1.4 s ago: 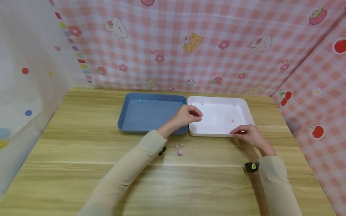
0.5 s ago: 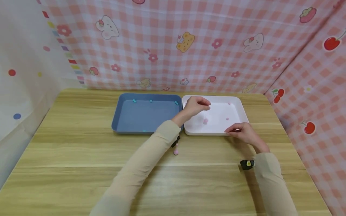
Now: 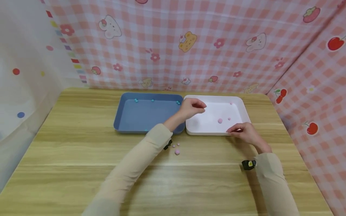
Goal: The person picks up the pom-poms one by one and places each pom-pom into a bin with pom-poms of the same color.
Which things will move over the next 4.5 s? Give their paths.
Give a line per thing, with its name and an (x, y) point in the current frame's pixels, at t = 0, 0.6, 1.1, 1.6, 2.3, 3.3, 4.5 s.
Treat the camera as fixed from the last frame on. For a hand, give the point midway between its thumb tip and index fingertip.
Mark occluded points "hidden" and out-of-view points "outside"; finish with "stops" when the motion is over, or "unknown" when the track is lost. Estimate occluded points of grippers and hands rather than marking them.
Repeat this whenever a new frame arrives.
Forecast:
large pink pom-pom: (177, 152) (177, 152) (177, 152) (177, 152) hidden (183, 147) (205, 110)
left hand: (203, 108) (192, 121) (184, 131) (181, 143) (178, 149) (183, 145) (204, 108)

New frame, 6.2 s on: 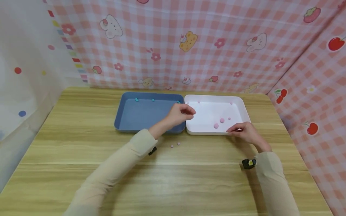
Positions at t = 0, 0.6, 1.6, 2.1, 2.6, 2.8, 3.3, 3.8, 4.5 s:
small pink pom-pom: (172, 146) (172, 146) hidden hidden hidden (174, 145) (181, 141) (192, 128) (207, 111)
left hand: (192, 115) (182, 126) (175, 141) (174, 144) (172, 145) (172, 145) (179, 140) (189, 127) (205, 110)

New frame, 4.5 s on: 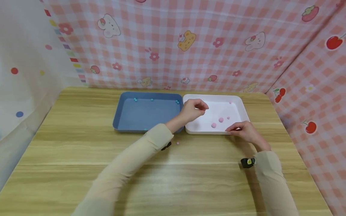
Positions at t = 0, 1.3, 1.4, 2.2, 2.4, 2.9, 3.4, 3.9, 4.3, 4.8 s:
small pink pom-pom: (206, 110) (200, 117) stops
left hand: (204, 110) (205, 107) (203, 108) (195, 122) (193, 126) (189, 136) (185, 142) (181, 144) stops

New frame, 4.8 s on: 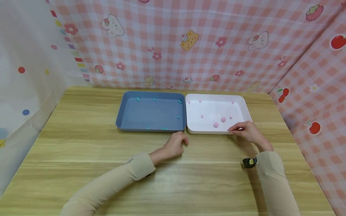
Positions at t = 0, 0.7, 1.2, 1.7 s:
small pink pom-pom: hidden (195, 132) (201, 119) (207, 111)
left hand: (181, 144) (192, 132) (199, 118) (205, 110)

